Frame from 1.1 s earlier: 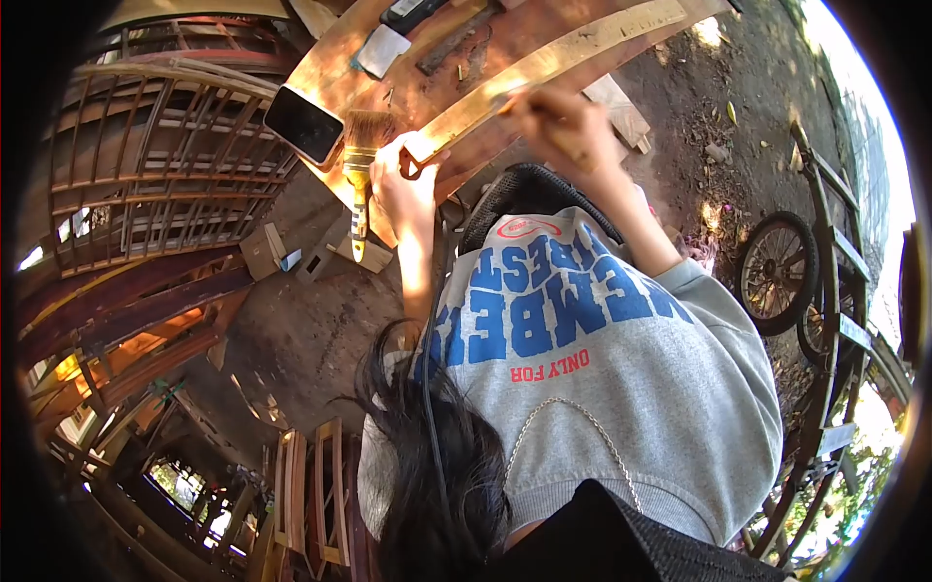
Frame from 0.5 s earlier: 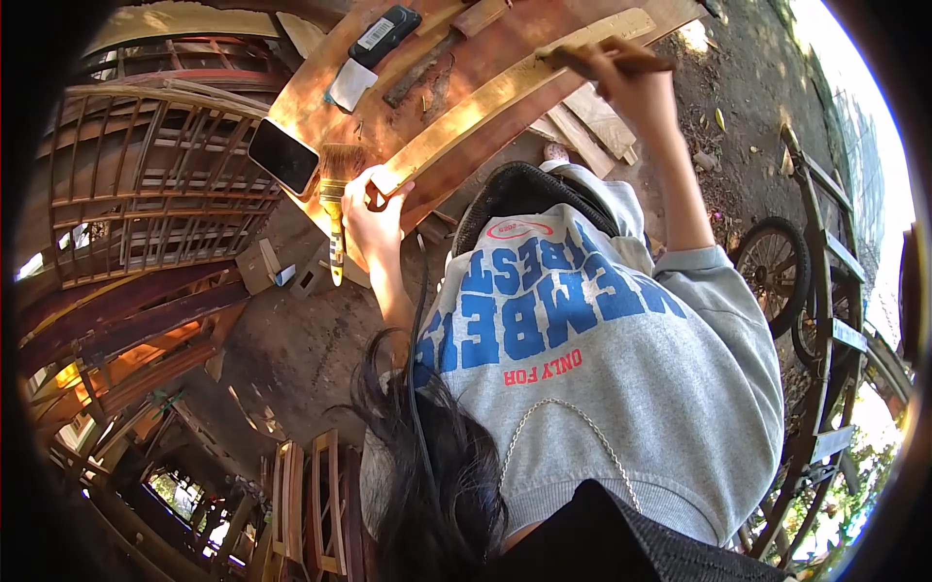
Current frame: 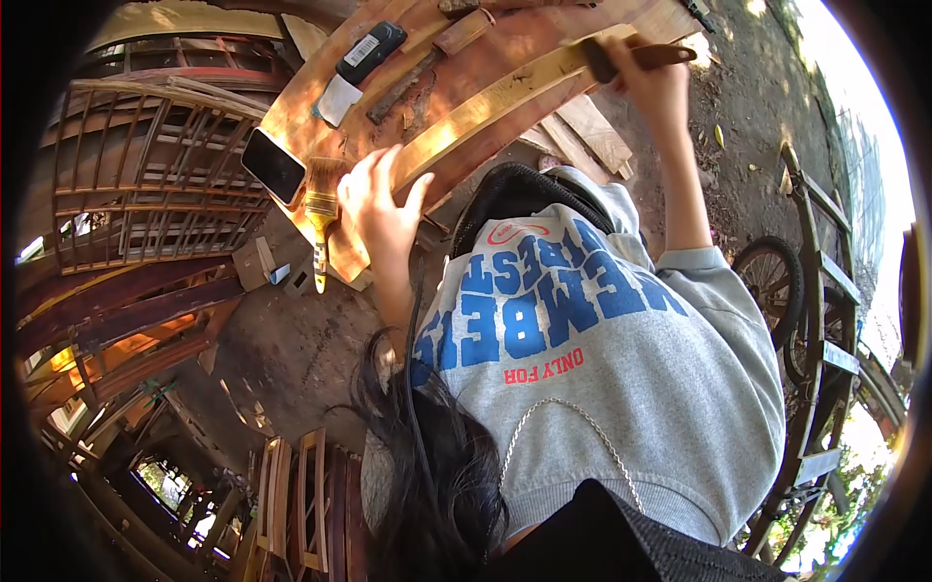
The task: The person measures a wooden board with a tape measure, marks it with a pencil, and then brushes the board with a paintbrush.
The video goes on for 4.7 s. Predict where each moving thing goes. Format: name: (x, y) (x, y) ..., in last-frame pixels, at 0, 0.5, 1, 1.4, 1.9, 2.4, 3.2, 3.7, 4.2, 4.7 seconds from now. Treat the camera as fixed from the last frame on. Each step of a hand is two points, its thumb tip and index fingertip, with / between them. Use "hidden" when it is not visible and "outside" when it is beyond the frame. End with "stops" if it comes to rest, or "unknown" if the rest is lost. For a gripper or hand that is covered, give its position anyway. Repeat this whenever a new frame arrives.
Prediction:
paintbrush with orange-brown wooden handle: (623, 57) (557, 90) (485, 101) (566, 28) (603, 21) (508, 49) (410, 132) (295, 243) (294, 235) (355, 146)
long pale wooden board: (492, 102) (471, 120) (450, 121) (472, 101) (338, 169) stops
left hand: (427, 175)/(394, 149) (409, 160)/(402, 147) (423, 167)/(391, 147) (425, 164)/(390, 145) (418, 161)/(384, 141) (413, 162)/(379, 144) (426, 145)/(400, 117) (310, 226)/(292, 216) (312, 208)/(294, 201) (371, 137)/(352, 119)
right hand: (607, 42)/(606, 52) (537, 76)/(545, 91) (470, 88)/(483, 89) (558, 43)/(552, 39) (574, 10)/(578, 22) (477, 50)/(491, 56) (395, 162)/(414, 122) (467, 86)/(470, 79) (443, 91)/(447, 84) (434, 89)/(443, 80)

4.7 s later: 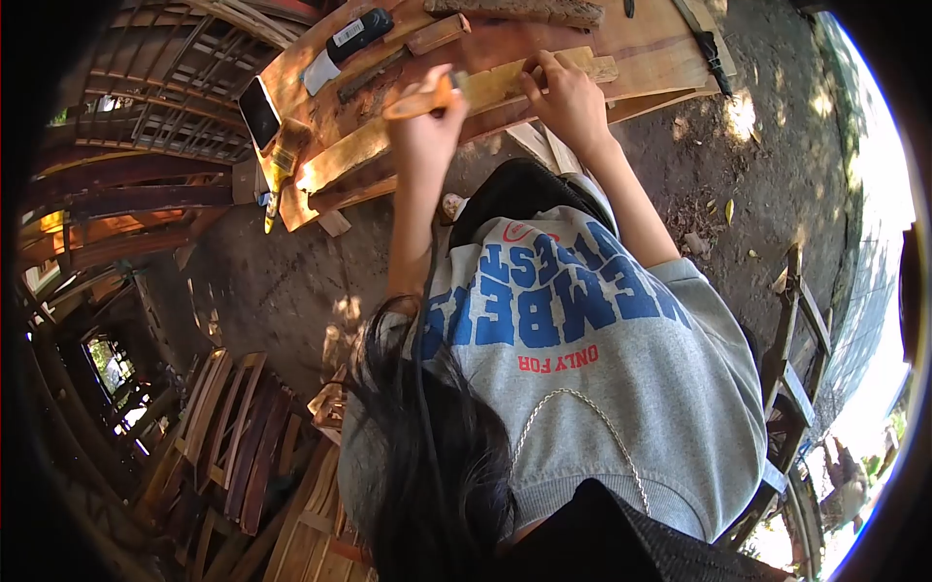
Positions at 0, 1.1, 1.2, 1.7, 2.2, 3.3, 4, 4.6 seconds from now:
paintbrush with orange-brown wooden handle: (434, 97) (433, 87) (473, 81) (382, 107) (303, 160) (293, 182) (277, 206) (294, 131)
left hand: (452, 96)/(441, 72) (454, 89)/(442, 66) (486, 84)/(479, 58) (395, 114)/(385, 102) (329, 149)/(316, 141) (319, 172)/(306, 155) (293, 195)/(282, 183) (316, 131)/(294, 122)
right hand: (524, 77)/(533, 72) (526, 75)/(533, 70) (526, 74)/(534, 68) (527, 72)/(535, 67) (528, 69)/(537, 65) (537, 65)/(545, 61) stops

